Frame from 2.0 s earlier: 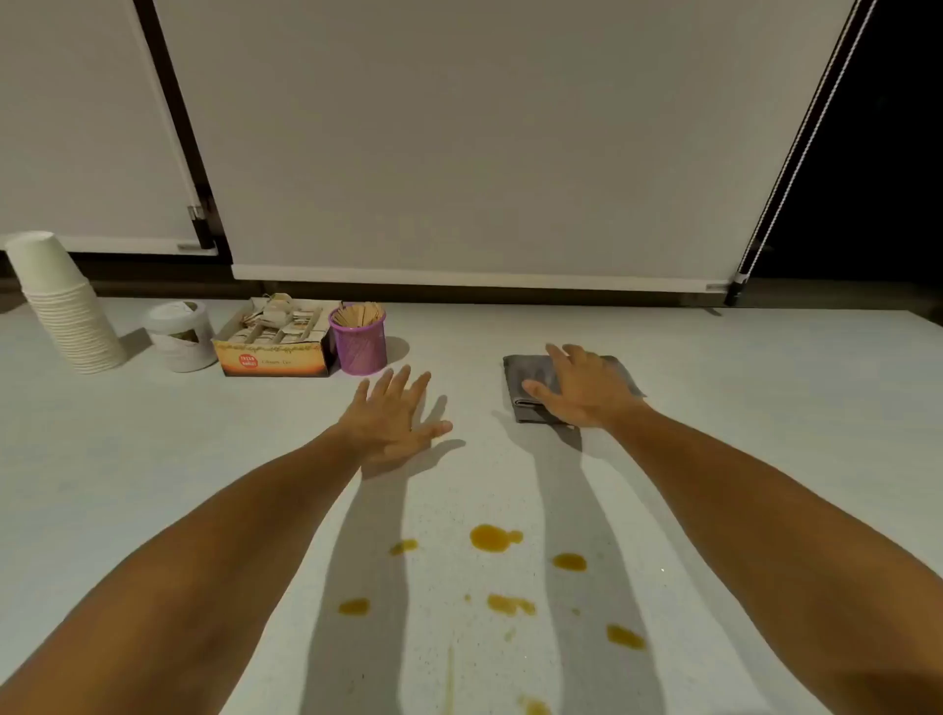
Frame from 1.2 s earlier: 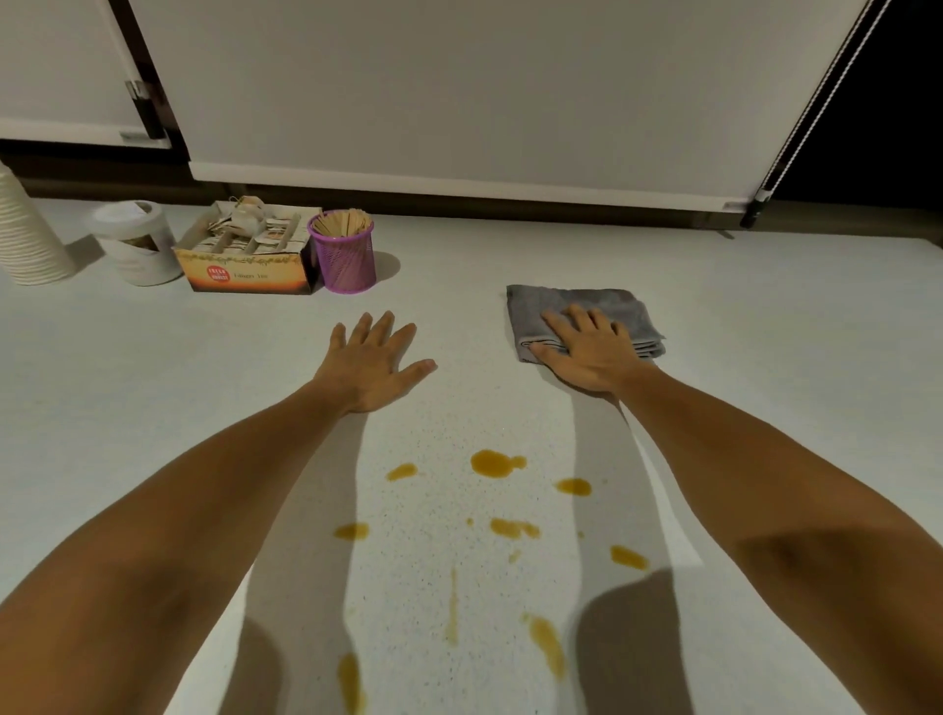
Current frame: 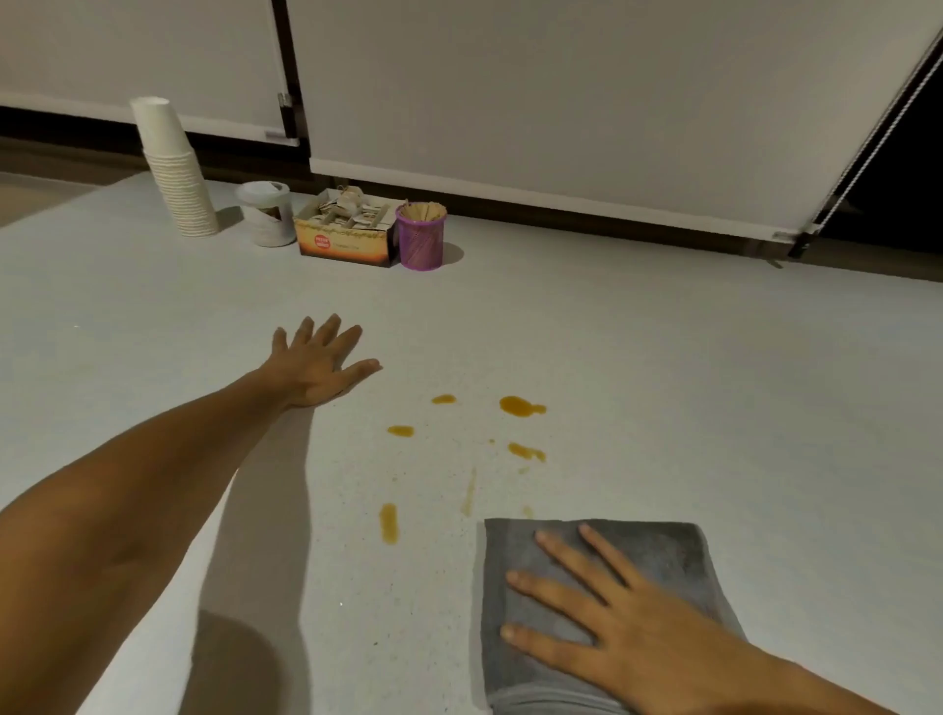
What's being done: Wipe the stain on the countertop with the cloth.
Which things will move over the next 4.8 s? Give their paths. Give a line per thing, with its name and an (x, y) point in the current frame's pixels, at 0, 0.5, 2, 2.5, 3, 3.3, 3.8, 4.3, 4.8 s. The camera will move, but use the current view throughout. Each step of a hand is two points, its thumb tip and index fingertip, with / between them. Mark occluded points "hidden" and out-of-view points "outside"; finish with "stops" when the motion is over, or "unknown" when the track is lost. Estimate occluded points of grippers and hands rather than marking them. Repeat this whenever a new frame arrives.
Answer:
gray folded cloth: (604, 619) (404, 495) (544, 618) (363, 585) (406, 337) (405, 315) (723, 391) (753, 449) (351, 504)
left hand: (372, 362)/(356, 325) (366, 323)/(363, 302) (356, 338)/(359, 311) (346, 339)/(350, 311) (329, 330)/(336, 302) (328, 329)/(334, 303) (327, 330)/(334, 307) (328, 333)/(334, 308) (334, 343)/(336, 320)
right hand: (554, 688)/(503, 602) (331, 506)/(327, 438) (460, 621)/(464, 537) (304, 583)/(290, 529) (356, 329)/(374, 299) (361, 310)/(380, 285) (659, 358)/(693, 352) (677, 408)/(712, 394) (278, 489)/(320, 431)

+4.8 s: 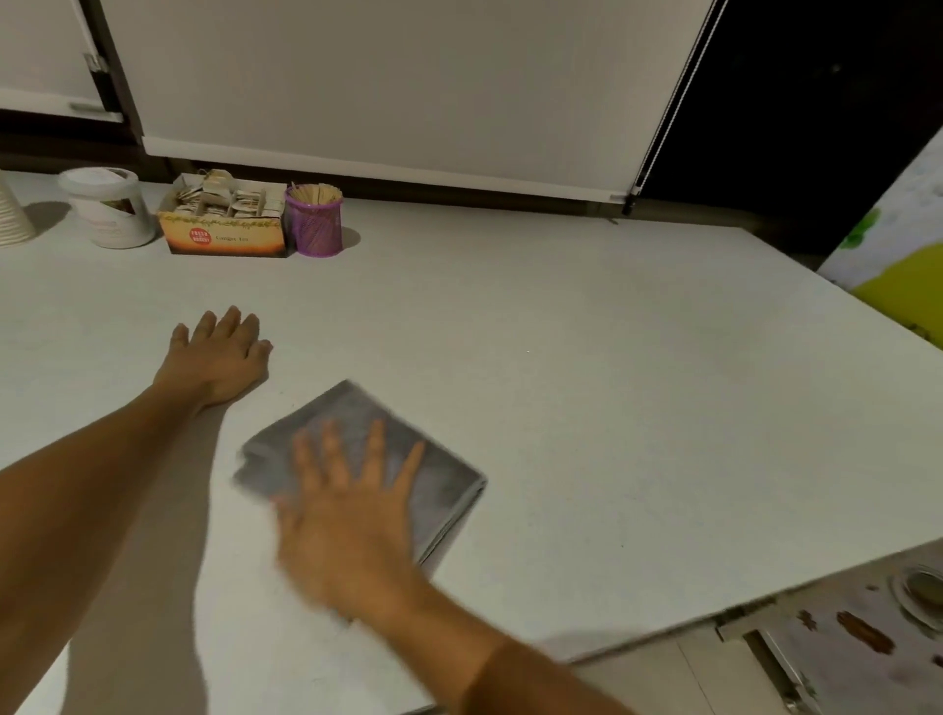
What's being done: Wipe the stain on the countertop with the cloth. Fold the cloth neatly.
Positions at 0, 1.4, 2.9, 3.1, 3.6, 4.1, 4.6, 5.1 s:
gray folded cloth: (361, 486) (658, 365) (389, 490) (408, 488) (410, 487) (503, 452) (552, 285) (536, 299)
left hand: (263, 344)/(252, 320) (260, 344)/(248, 319) (368, 370)/(347, 352) (366, 419)/(325, 408) (380, 420)/(366, 404) (518, 368)/(519, 316) (555, 191)/(544, 148) (520, 252)/(495, 226)
right hand: (281, 494)/(302, 429) (607, 344)/(623, 328) (350, 540)/(322, 473) (375, 537)/(351, 466) (453, 467)/(437, 390) (524, 411)/(513, 321) (591, 305)/(579, 295) (581, 286)/(584, 262)

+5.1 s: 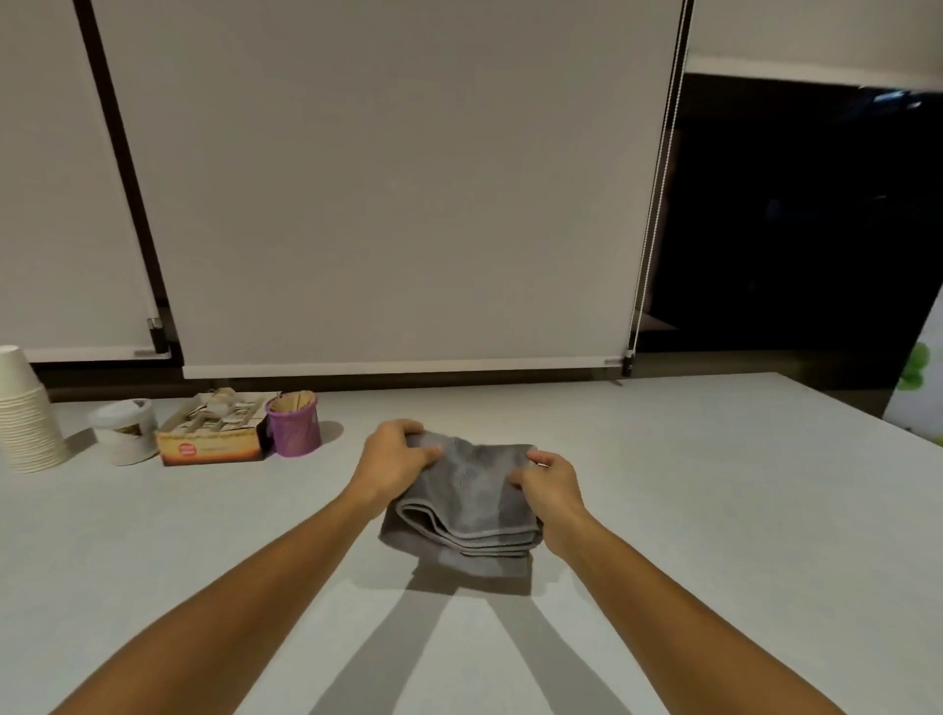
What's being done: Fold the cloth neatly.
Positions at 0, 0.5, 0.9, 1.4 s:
gray folded cloth: (464, 501) (461, 476) (478, 439) (483, 452)
left hand: (435, 454)/(419, 427) (405, 446)/(421, 444) (459, 444)/(449, 401) (461, 454)/(451, 431)
right hand: (515, 482)/(522, 452) (521, 458)/(499, 438) (505, 438)/(501, 420) (516, 457)/(515, 429)

